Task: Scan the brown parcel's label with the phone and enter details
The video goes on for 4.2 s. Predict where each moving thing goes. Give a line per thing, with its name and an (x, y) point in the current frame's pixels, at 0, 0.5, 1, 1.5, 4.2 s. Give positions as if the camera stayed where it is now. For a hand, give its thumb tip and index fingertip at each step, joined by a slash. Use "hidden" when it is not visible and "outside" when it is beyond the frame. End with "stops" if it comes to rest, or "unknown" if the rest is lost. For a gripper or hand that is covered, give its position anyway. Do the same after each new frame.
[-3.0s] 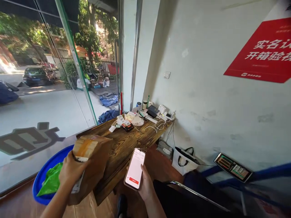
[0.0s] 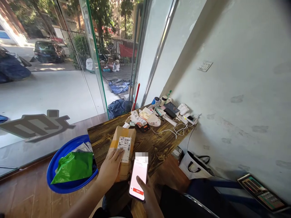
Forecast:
brown cardboard parcel: (121, 153) (123, 153) (122, 151) (121, 151) (110, 155)
smartphone: (139, 178) (139, 177) (137, 174) (136, 174) (131, 171)
left hand: (116, 160)/(124, 151) (117, 160)/(126, 152) (116, 160)/(124, 151) (116, 159)/(124, 151) (98, 161)/(98, 154)
right hand: (137, 175)/(138, 168) (140, 173)/(141, 166) (137, 188)/(139, 163) (137, 191)/(140, 163) (140, 158)/(134, 158)

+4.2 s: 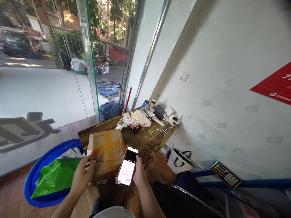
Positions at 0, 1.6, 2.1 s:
left hand: (95, 161)/(94, 155) (121, 187)/(127, 162) (120, 189)/(123, 159)
right hand: (136, 154)/(130, 155) (136, 162)/(132, 162) (127, 162)/(129, 158)

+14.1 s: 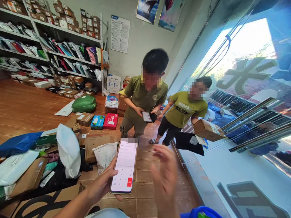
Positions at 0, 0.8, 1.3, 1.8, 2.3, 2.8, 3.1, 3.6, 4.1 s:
smartphone: (125, 167) (125, 167) (125, 169) (123, 173) (124, 177) (124, 178) (122, 177) (120, 177) (121, 174)
left hand: (119, 170)/(121, 152) (117, 176)/(125, 152) (120, 178)/(124, 154) (116, 177)/(122, 155) (115, 184)/(124, 159) (114, 185)/(123, 159) (113, 184)/(121, 158) (112, 183)/(120, 157) (113, 180)/(118, 156)
right hand: (148, 158)/(150, 146) (124, 170)/(127, 159) (124, 175)/(128, 161) (122, 184)/(127, 163) (133, 163)/(127, 161) (129, 168)/(127, 162) (132, 171)/(126, 164) (128, 188)/(124, 170) (118, 197)/(123, 167)

